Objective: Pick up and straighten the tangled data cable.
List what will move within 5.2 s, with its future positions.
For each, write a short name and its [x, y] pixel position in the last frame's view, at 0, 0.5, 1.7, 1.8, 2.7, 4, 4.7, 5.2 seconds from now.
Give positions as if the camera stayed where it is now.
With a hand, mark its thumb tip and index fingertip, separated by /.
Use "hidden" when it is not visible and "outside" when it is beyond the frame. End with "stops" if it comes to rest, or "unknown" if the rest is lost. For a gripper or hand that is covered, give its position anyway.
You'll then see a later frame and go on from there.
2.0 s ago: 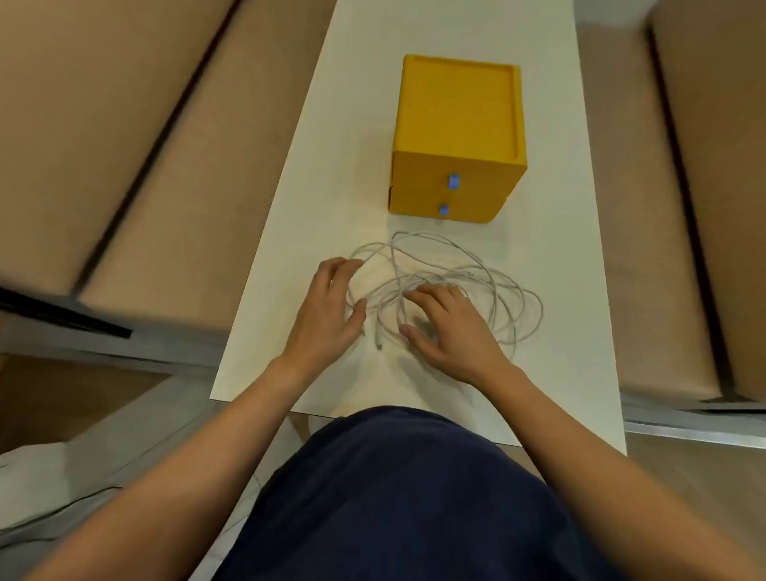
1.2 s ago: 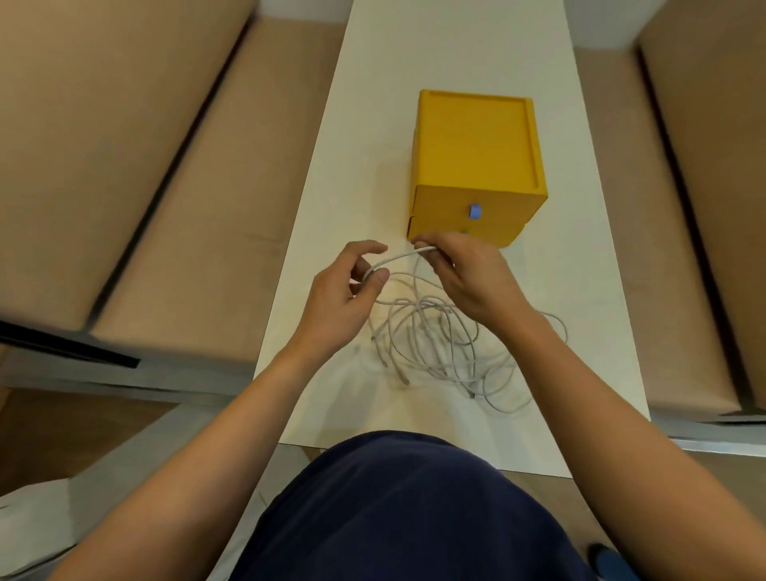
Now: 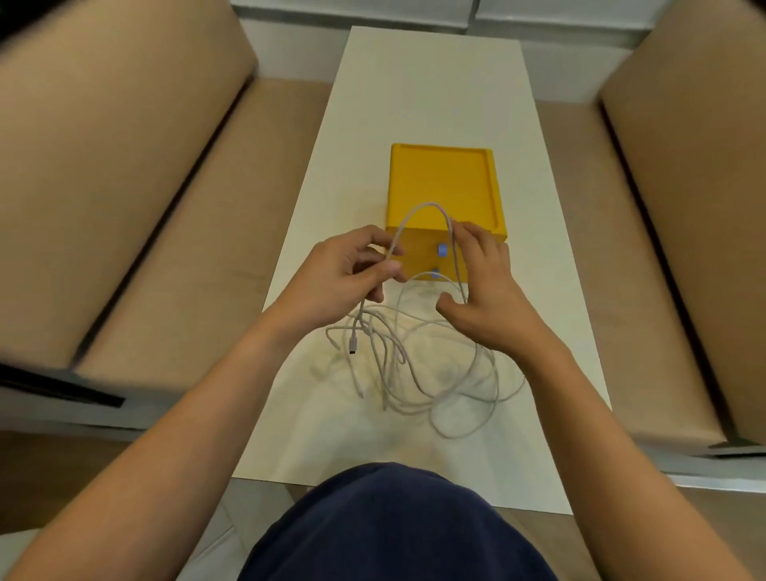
bunch of white data cables: [401, 341] [407, 335] [419, 329] [415, 326] [411, 326] [408, 324] [426, 315] [403, 309]
left hand: [396, 263]/[399, 256] [382, 263]/[383, 282] [379, 270]/[388, 239] [365, 269]/[367, 233] [406, 250]/[403, 233] [395, 219]/[393, 257] [381, 238]/[363, 266] [405, 217]/[411, 239]
right hand: [438, 294]/[447, 222] [469, 219]/[465, 224] [438, 228]/[435, 222] [439, 227]/[437, 226] [457, 211]/[451, 208] [421, 293]/[423, 267] [466, 230]/[461, 232] [418, 272]/[441, 245]

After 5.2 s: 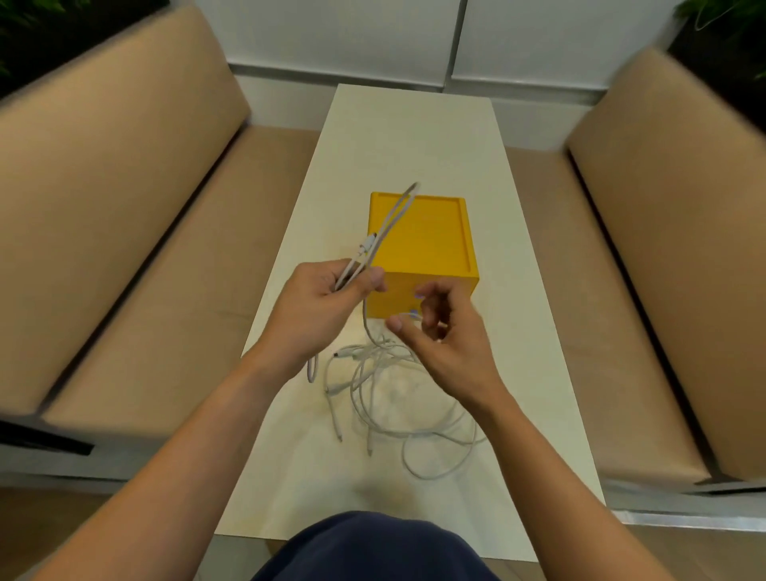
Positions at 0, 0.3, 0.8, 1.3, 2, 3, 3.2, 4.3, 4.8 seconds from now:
bunch of white data cables: [377, 353] [382, 351] [423, 366] [433, 365] [424, 374] [355, 444] [396, 385] [356, 387] [365, 405]
left hand: [376, 266]/[383, 286] [374, 242]/[384, 272] [394, 344]/[373, 365] [405, 352]/[427, 311] [389, 302]/[397, 303] [238, 295]/[236, 347] [240, 306]/[244, 353] [312, 261]/[353, 254] [322, 253]/[363, 271]
right hand: [390, 318]/[411, 292] [397, 332]/[403, 346] [488, 296]/[483, 283] [525, 295]/[523, 285] [474, 312]/[491, 291] [373, 394]/[329, 375] [330, 401]/[309, 406] [337, 272]/[329, 258] [327, 309]/[350, 284]

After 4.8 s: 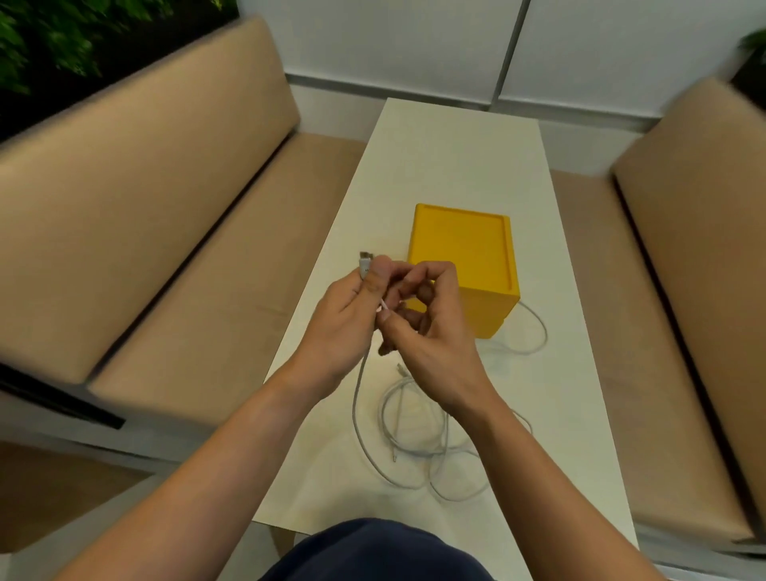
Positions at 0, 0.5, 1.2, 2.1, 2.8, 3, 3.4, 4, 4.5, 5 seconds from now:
bunch of white data cables: [409, 407] [423, 391] [432, 377] [443, 371] [442, 385] [445, 383] [455, 379] [446, 390] [444, 384] [451, 385]
left hand: [382, 256]/[416, 278] [308, 179]/[288, 245] [392, 238]/[344, 279] [378, 248]/[363, 205] [433, 274]/[402, 296] [407, 272]/[374, 299] [395, 308]/[369, 333] [438, 303]/[446, 243] [426, 264]/[378, 292] [436, 297]/[429, 298]
right hand: [379, 310]/[405, 289] [442, 313]/[441, 329] [447, 337]/[456, 342] [480, 284]/[470, 275] [451, 357]/[458, 365] [474, 328]/[477, 355] [566, 267]/[545, 268] [447, 325]/[469, 343] [461, 346]/[467, 374] [569, 298]/[555, 295]

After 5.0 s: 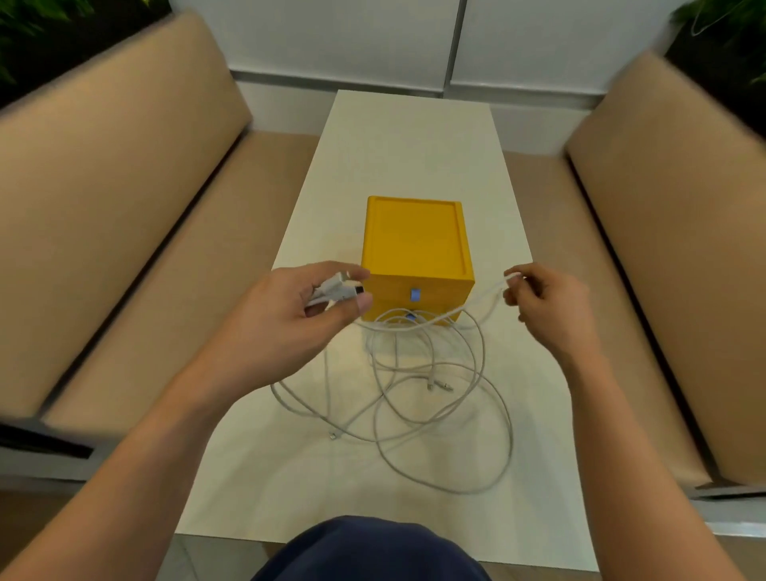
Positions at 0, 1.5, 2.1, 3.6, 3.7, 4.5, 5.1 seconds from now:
bunch of white data cables: [405, 377] [386, 382] [353, 379] [340, 417] [345, 416] [365, 405] [378, 385]
left hand: [370, 292]/[368, 294] [154, 213]/[192, 275] [168, 238]/[191, 268] [281, 251]/[318, 283] [257, 241]/[290, 285] [363, 295]/[351, 308] [252, 247]/[237, 265]
right hand: [517, 278]/[504, 277] [352, 419]/[340, 420] [375, 379]/[370, 373] [296, 305]/[292, 256] [288, 321]/[313, 277] [358, 291]/[349, 296] [448, 293]/[436, 308]

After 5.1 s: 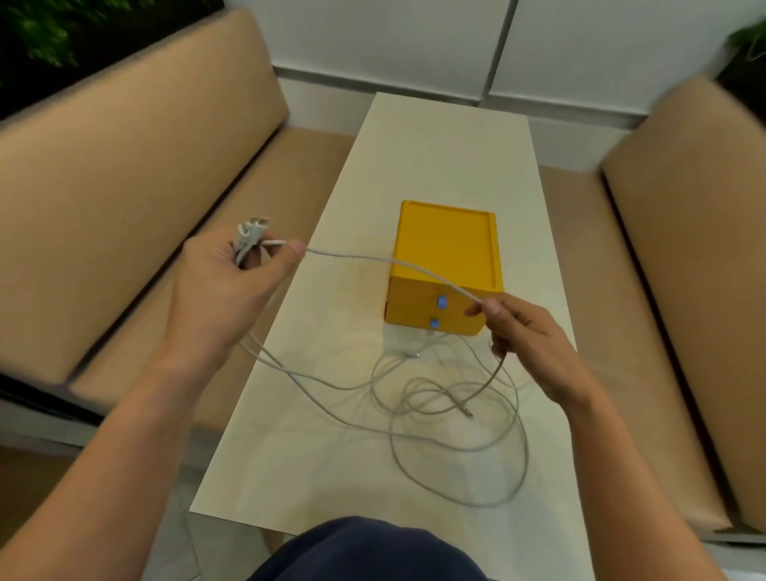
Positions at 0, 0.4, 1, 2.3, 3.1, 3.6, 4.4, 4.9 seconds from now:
bunch of white data cables: [407, 389] [415, 401] [418, 395] [442, 394] [445, 387] [391, 398] [372, 413] [365, 411]
left hand: [299, 242]/[283, 258] [398, 301]/[403, 244] [370, 259]/[355, 283] [392, 290]/[378, 314] [359, 281]/[324, 322] [348, 292]/[339, 327] [358, 287]/[350, 300] [345, 269]/[357, 298]
right hand: [483, 304]/[468, 318] [424, 315]/[420, 319] [476, 318]/[482, 349] [522, 374]/[504, 351] [369, 355]/[389, 374] [411, 361]/[401, 355] [355, 313]/[351, 297] [352, 314]/[345, 294]

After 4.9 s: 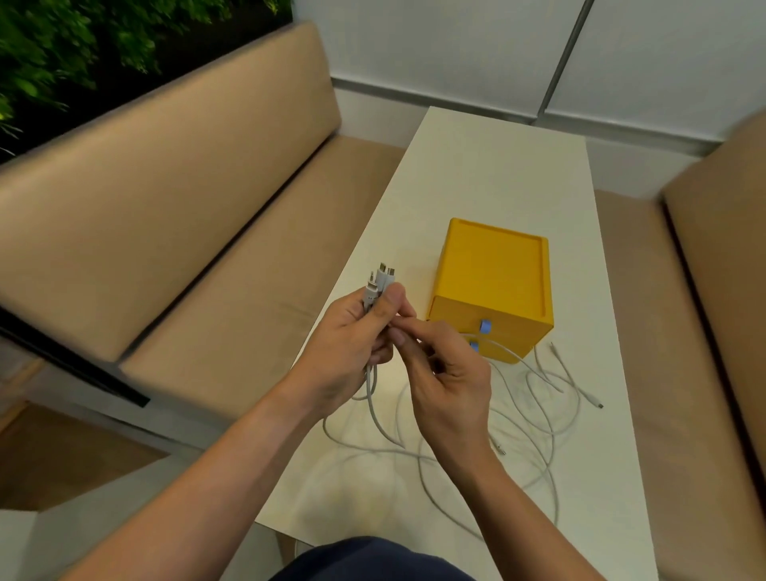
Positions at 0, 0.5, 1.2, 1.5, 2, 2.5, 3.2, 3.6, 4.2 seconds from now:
bunch of white data cables: [407, 437] [412, 437] [412, 383] [429, 406] [450, 380] [455, 373] [467, 366] stops
left hand: [399, 290]/[408, 319] [405, 288]/[412, 323] [392, 274]/[360, 302] [460, 339]/[410, 363] [394, 308]/[349, 328] [378, 305]/[341, 323] [408, 326]/[365, 341] [419, 328]/[370, 339] [420, 328]/[374, 339]
right hand: [400, 335]/[396, 315] [401, 336]/[398, 317] [466, 373]/[468, 394] [459, 371]/[468, 372] [608, 328]/[597, 356] [610, 303]/[615, 321] [668, 257]/[632, 251] [645, 278]/[635, 257] [608, 310]/[599, 310]

